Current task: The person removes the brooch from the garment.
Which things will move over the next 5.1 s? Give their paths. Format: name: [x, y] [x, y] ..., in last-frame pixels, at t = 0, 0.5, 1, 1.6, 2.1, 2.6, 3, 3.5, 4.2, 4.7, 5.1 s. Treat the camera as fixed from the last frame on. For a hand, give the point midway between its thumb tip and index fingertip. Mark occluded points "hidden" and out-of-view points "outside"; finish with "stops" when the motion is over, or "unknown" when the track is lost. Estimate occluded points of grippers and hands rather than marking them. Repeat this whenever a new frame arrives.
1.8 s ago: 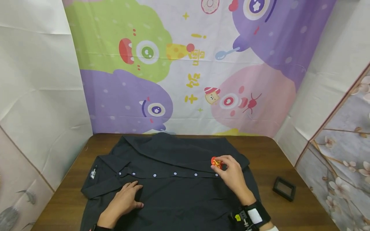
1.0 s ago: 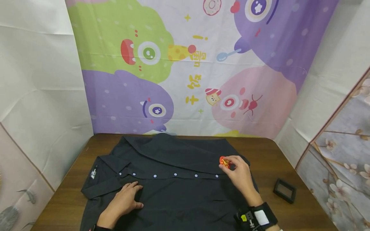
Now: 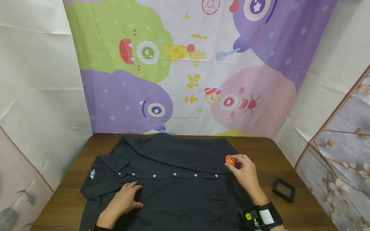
red and yellow brooch: [230, 160] [235, 160] [238, 162] [244, 165] [247, 166] [254, 168] [258, 169] [263, 172] [273, 175] [276, 179] [280, 182]
right hand: [224, 159] [228, 159] [231, 160] [237, 163] [240, 163] [246, 165] [250, 166] [254, 168] [263, 172] [267, 175] [270, 179]

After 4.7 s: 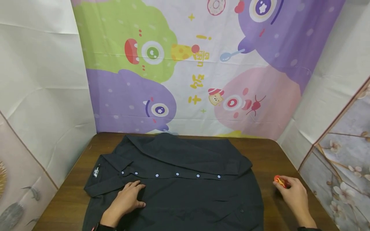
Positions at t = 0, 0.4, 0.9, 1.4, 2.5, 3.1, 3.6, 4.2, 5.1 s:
red and yellow brooch: [280, 181] [283, 185] [286, 189] [289, 192] [290, 196] [288, 190] stops
right hand: [270, 177] [273, 181] [276, 185] [279, 187] [281, 191] [280, 185] stops

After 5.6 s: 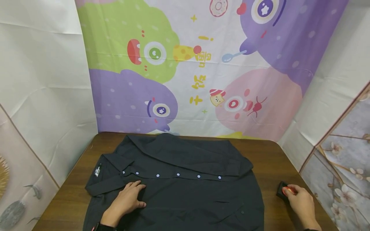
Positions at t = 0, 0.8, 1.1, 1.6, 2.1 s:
right hand: [279, 183] [273, 177] [273, 176] [270, 175] [266, 173]

